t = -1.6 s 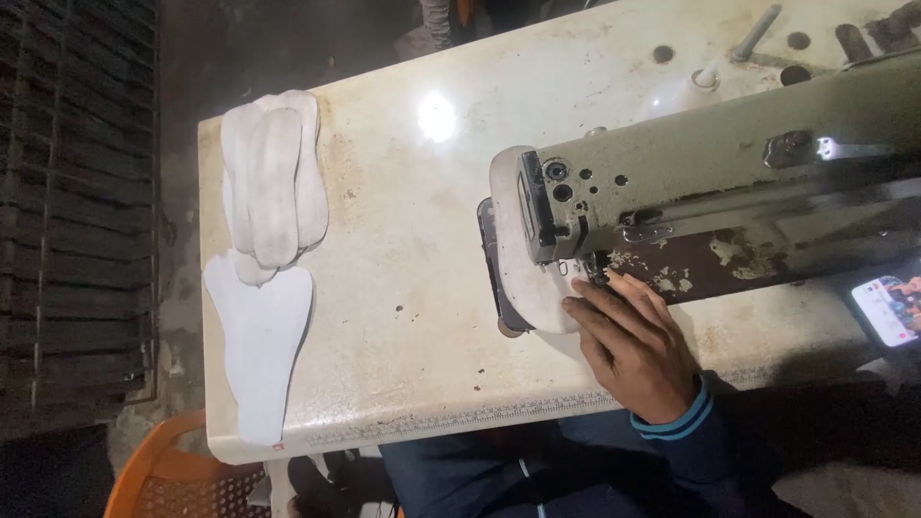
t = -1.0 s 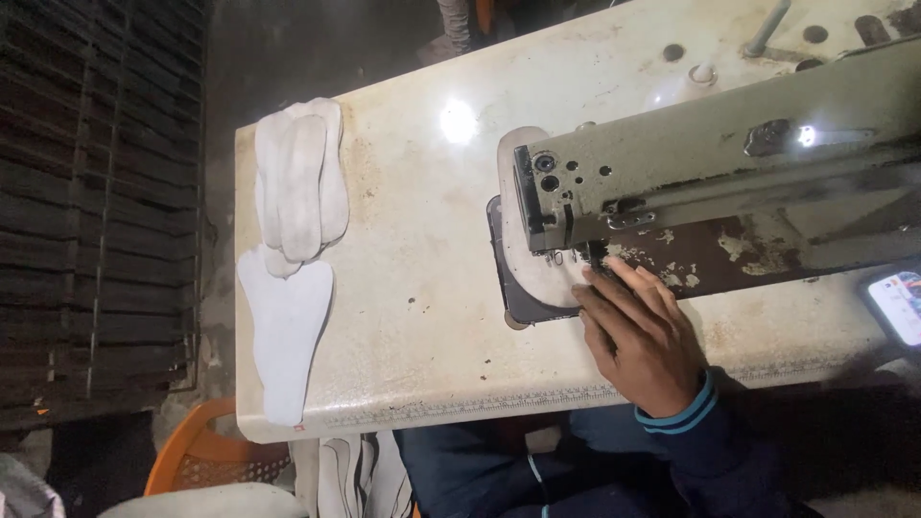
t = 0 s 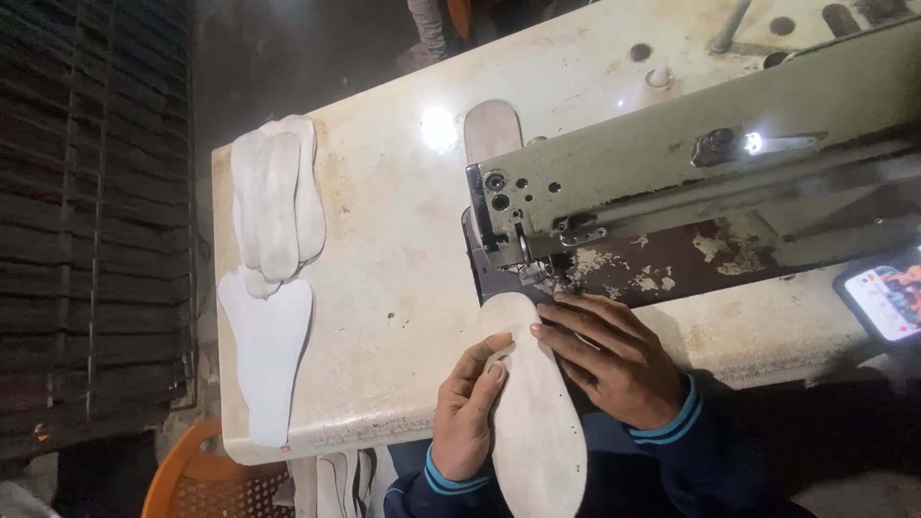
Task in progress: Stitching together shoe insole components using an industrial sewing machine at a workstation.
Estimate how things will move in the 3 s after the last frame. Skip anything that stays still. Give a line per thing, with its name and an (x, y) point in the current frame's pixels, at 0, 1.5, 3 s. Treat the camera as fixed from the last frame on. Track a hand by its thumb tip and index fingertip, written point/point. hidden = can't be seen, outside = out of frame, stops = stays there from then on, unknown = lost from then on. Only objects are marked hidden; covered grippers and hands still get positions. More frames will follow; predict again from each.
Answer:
grey-white insole: (497, 155) (490, 134) (272, 208)
grey-white insole: (532, 410) (564, 340) (514, 292)
left hand: (500, 367)/(506, 339) (479, 245)/(486, 197) (179, 311)/(146, 296)

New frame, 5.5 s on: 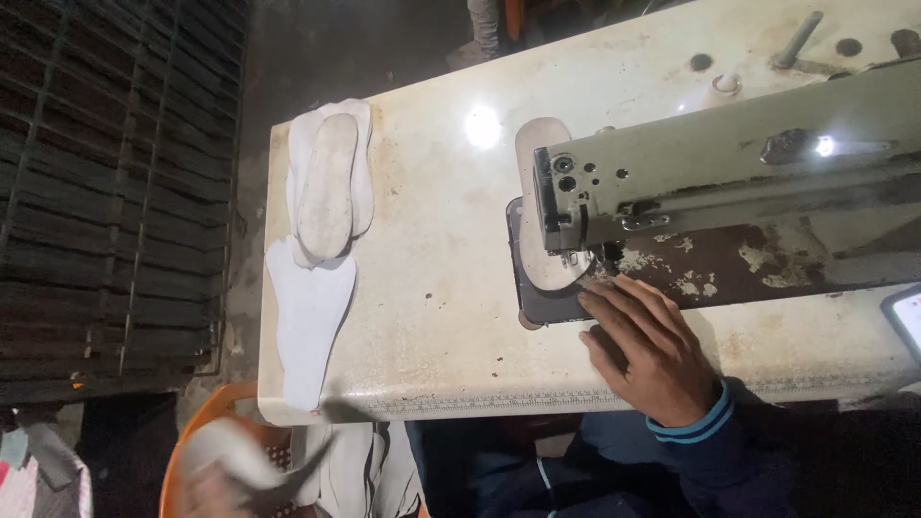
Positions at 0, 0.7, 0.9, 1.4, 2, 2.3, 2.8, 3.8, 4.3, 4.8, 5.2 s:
grey-white insole: (547, 206) (589, 146) (589, 146) (589, 146) (589, 146) (558, 128) (466, 118) (313, 180) stops
grey-white insole: hidden (584, 360) (610, 399) (605, 367) (597, 344) (593, 337) (591, 325) (574, 296) (564, 276) (561, 260) (559, 243)
right hand: (584, 336)/(580, 300) (603, 324)/(583, 310) (611, 317)/(587, 298) (611, 324)/(594, 296) (600, 330)/(579, 319) (603, 329)/(582, 315) (610, 332)/(572, 315) (619, 344)/(584, 314) (625, 334)/(587, 304) (601, 321)/(586, 300) (609, 316)/(592, 293)

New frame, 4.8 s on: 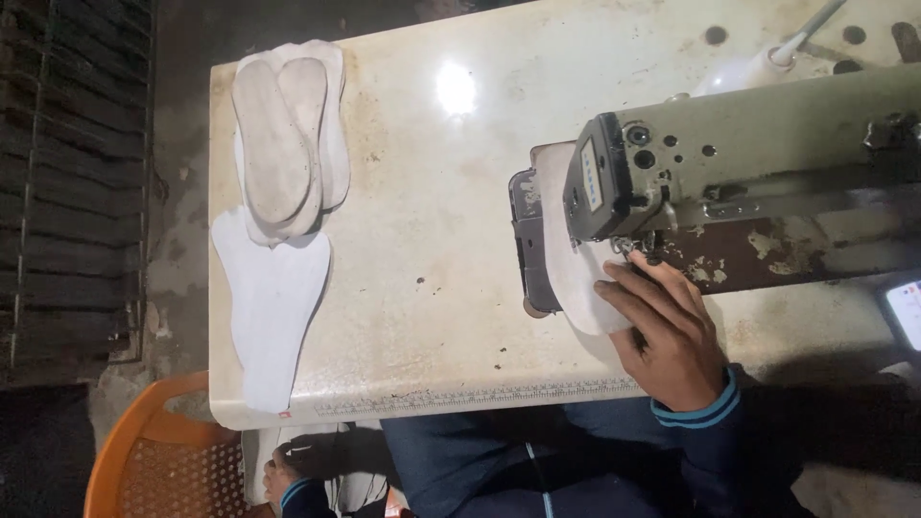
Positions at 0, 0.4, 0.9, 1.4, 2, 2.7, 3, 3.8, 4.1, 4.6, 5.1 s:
grey-white insole: (578, 245) (574, 226) (571, 206) (581, 184) (603, 99) (603, 99) (603, 99) (515, 85) (462, 125) (304, 107) (307, 142)
grey-white insole: hidden hidden hidden (220, 429) (602, 363) (628, 321) (627, 304) (626, 280) (620, 271) (594, 248) (565, 220)
right hand: (614, 310)/(600, 288) (619, 304)/(604, 281) (613, 300)/(605, 279) (609, 302)/(612, 270) (638, 315)/(612, 268) (635, 305)/(621, 274) (601, 336)/(592, 306) (600, 336)/(604, 320) (592, 336)/(586, 306) (598, 327)/(583, 296) (601, 312)/(582, 293)

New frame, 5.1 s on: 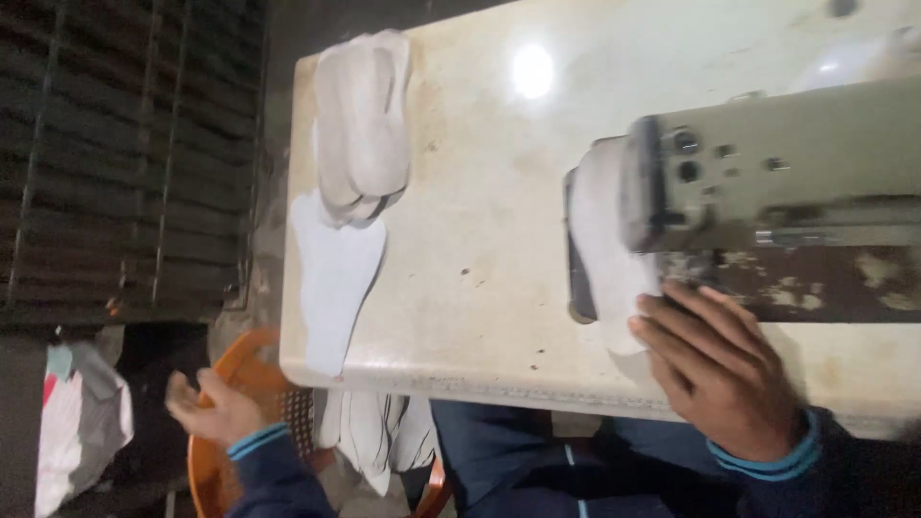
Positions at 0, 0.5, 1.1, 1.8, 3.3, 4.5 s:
grey-white insole: (612, 248) (618, 220) (623, 194) (622, 136) stops
grey-white insole: hidden hidden hidden (339, 421) (508, 404) (655, 392)
left hand: (211, 372)/(186, 373) (384, 424)/(357, 411) (365, 414)/(364, 402) (342, 419)/(329, 433) (465, 366)/(473, 358) (634, 422)/(644, 389)
right hand: (654, 343)/(634, 320) (666, 328)/(657, 315) (671, 329)/(668, 312) (643, 340)/(640, 315) (654, 351)/(662, 314) (688, 342)/(661, 314)

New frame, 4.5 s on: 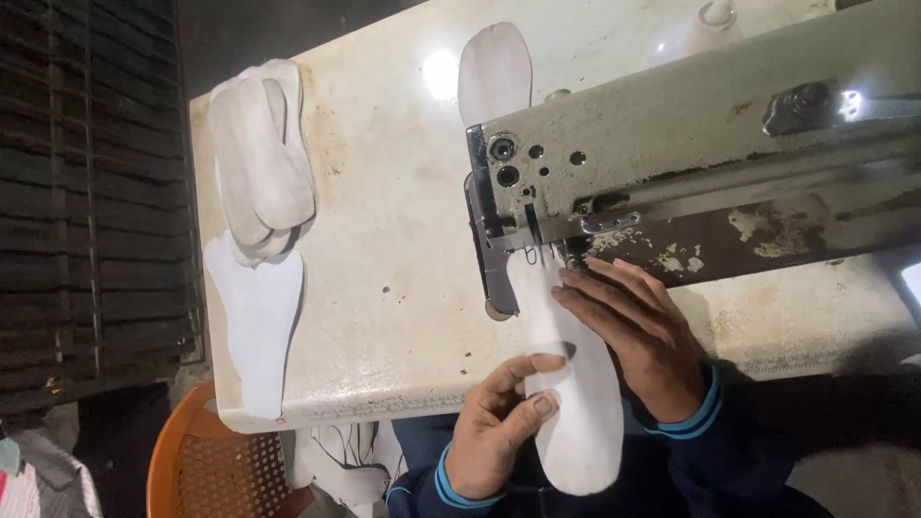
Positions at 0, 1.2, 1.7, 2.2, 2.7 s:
grey-white insole: (495, 98) (466, 88) (424, 111) (204, 134) (219, 152)
grey-white insole: (566, 367) (562, 320) (528, 301) (509, 273) (496, 264)
left hand: (551, 399)/(558, 365) (460, 182)/(462, 151) (407, 161)/(403, 155) (213, 180)/(178, 167) (156, 467)/(122, 481)
right hand: (587, 313)/(559, 291) (563, 336)/(551, 302) (593, 335)/(528, 315) (577, 333)/(535, 314) (570, 334)/(535, 306)

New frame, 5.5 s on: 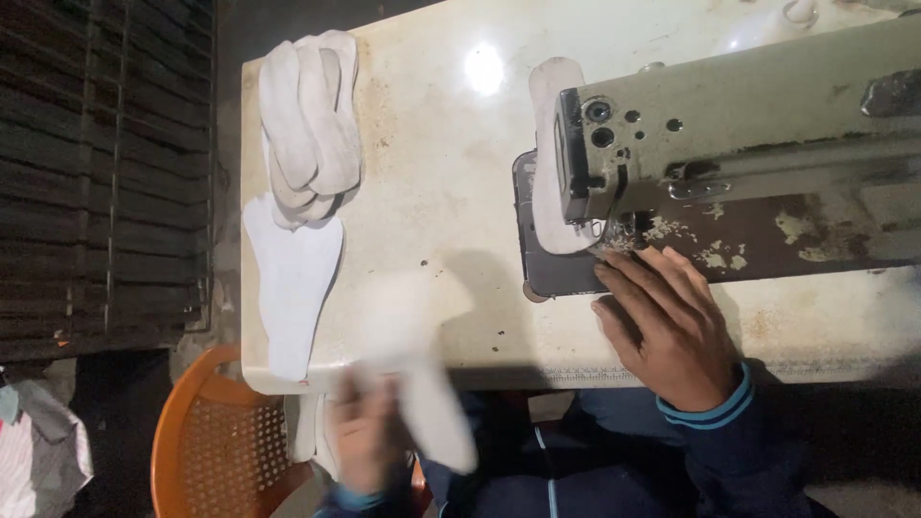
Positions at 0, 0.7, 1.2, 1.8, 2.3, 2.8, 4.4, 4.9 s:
grey-white insole: (558, 158) (564, 91) (564, 91) (564, 91) (564, 91) (518, 81) (293, 120) (293, 120)
grey-white insole: (414, 367) (589, 351) (591, 336) (606, 336) (580, 309) (579, 293) (560, 238) (566, 213)
left hand: (351, 390)/(379, 375) (562, 360)/(552, 307) (568, 359)/(548, 299) (589, 361)/(574, 299) (500, 266)/(507, 252) (491, 180)/(499, 142) (185, 430)/(150, 444) unknown
right hand: (594, 307)/(599, 269) (604, 308)/(599, 269) (612, 346)/(613, 271) (620, 352)/(601, 278) (576, 353)/(581, 303) (604, 331)/(587, 302) (600, 320)/(584, 297) (604, 305)/(592, 287)

